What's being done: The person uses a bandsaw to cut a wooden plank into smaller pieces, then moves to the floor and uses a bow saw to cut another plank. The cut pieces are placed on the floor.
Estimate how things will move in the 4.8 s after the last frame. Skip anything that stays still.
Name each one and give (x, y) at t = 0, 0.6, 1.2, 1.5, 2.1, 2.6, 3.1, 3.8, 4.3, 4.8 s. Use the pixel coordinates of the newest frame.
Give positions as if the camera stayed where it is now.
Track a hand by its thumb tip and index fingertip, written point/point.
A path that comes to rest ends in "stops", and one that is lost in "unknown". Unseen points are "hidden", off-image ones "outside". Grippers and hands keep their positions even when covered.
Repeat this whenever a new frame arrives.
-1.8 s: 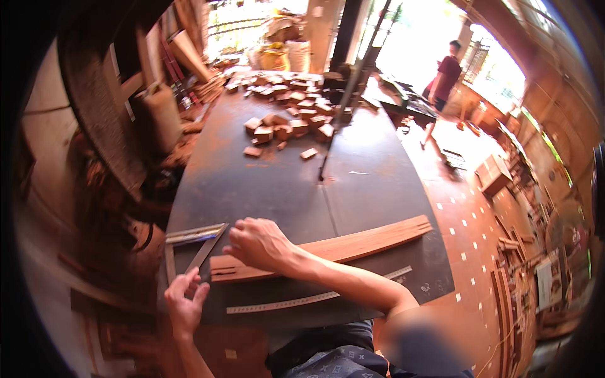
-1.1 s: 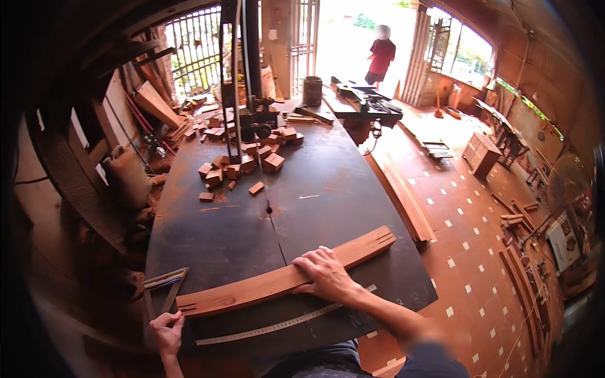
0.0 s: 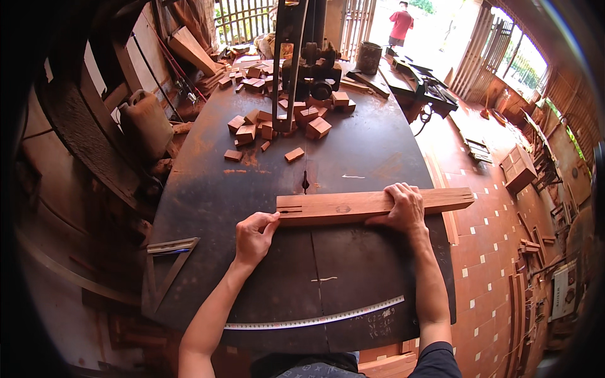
long wooden plank with slotted ends: (373, 206) (370, 192) (368, 190) stops
left hand: (277, 220)/(276, 216) (283, 204)/(281, 199) stops
right hand: (367, 221)/(388, 194) (370, 207)/(390, 181) stops

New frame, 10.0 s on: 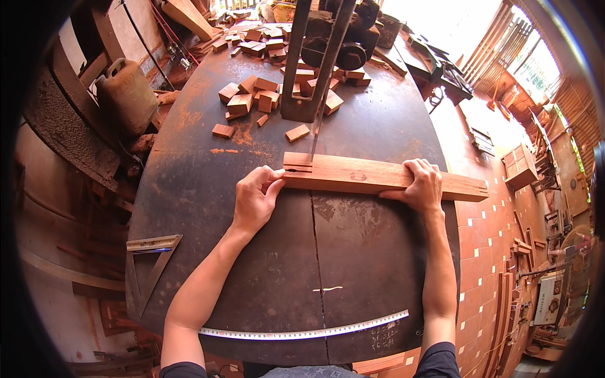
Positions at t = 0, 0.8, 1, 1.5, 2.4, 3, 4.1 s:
long wooden plank with slotted ends: (382, 177) (382, 175) (382, 175) (382, 180) (382, 174) (388, 173) (397, 177)
left hand: (281, 180)/(276, 178) (282, 177)/(278, 176) (281, 177)/(279, 175) (283, 185)/(277, 182) (282, 177)/(279, 174) (281, 174)/(277, 170) (298, 176)/(294, 171)

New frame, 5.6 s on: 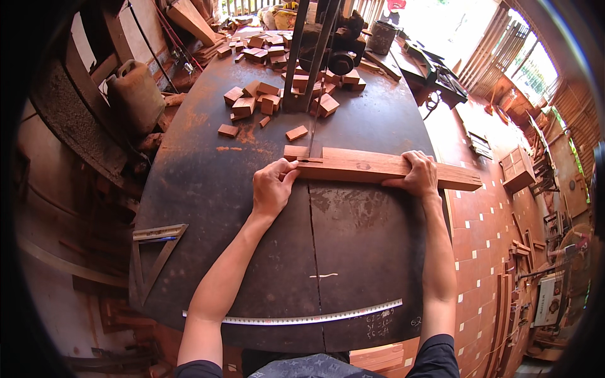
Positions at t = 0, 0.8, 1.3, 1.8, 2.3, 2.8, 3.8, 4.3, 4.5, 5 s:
long wooden plank with slotted ends: (386, 168) (385, 168) (387, 167) (391, 167) (392, 175) (393, 174) (390, 227) (394, 229) (392, 226) (393, 222)
thin dark wooden offcut: hidden hidden hidden hidden (278, 161) (278, 166) (267, 140) stops
left hand: (297, 170)/(293, 166) (296, 169)/(287, 170) (297, 168)/(286, 170) (293, 166)/(284, 169) (267, 163)/(268, 146) (270, 172)/(270, 163) (275, 255)/(270, 231) (300, 243)/(295, 219) (298, 225)/(294, 220) (289, 220)/(283, 221)
right hand: (383, 183)/(404, 159) (384, 183)/(405, 159) (383, 181)/(405, 159) (381, 180)/(402, 160) (383, 188)/(404, 165) (384, 189)/(404, 166) (390, 239)/(412, 220) (390, 239)/(411, 220) (388, 236)/(411, 219) (380, 235)/(402, 217)

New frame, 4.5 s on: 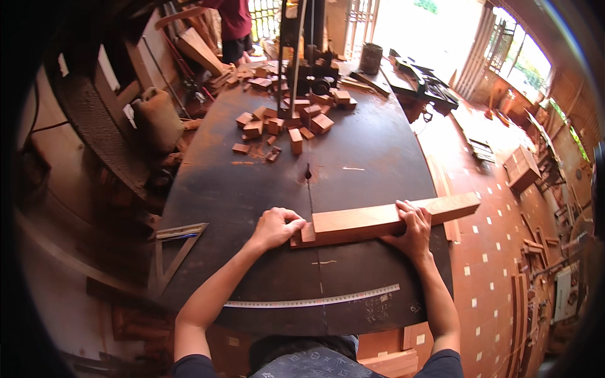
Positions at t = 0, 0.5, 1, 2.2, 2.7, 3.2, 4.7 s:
long wooden plank with slotted ends: (385, 220) (386, 218) (389, 210) (302, 208) (273, 206) (254, 198) (249, 180)
left hand: (303, 224)/(299, 221) (295, 220)/(289, 222) (298, 228)/(285, 216) (179, 212)/(182, 203) (236, 219)/(237, 183) (239, 210)/(236, 187) (227, 192)/(222, 171)
right hand: (383, 231)/(401, 213) (376, 231)/(393, 212) (376, 221)/(391, 203) (400, 222)/(398, 214) (364, 222)/(364, 214) (347, 215)/(349, 209) (331, 199)/(333, 196)

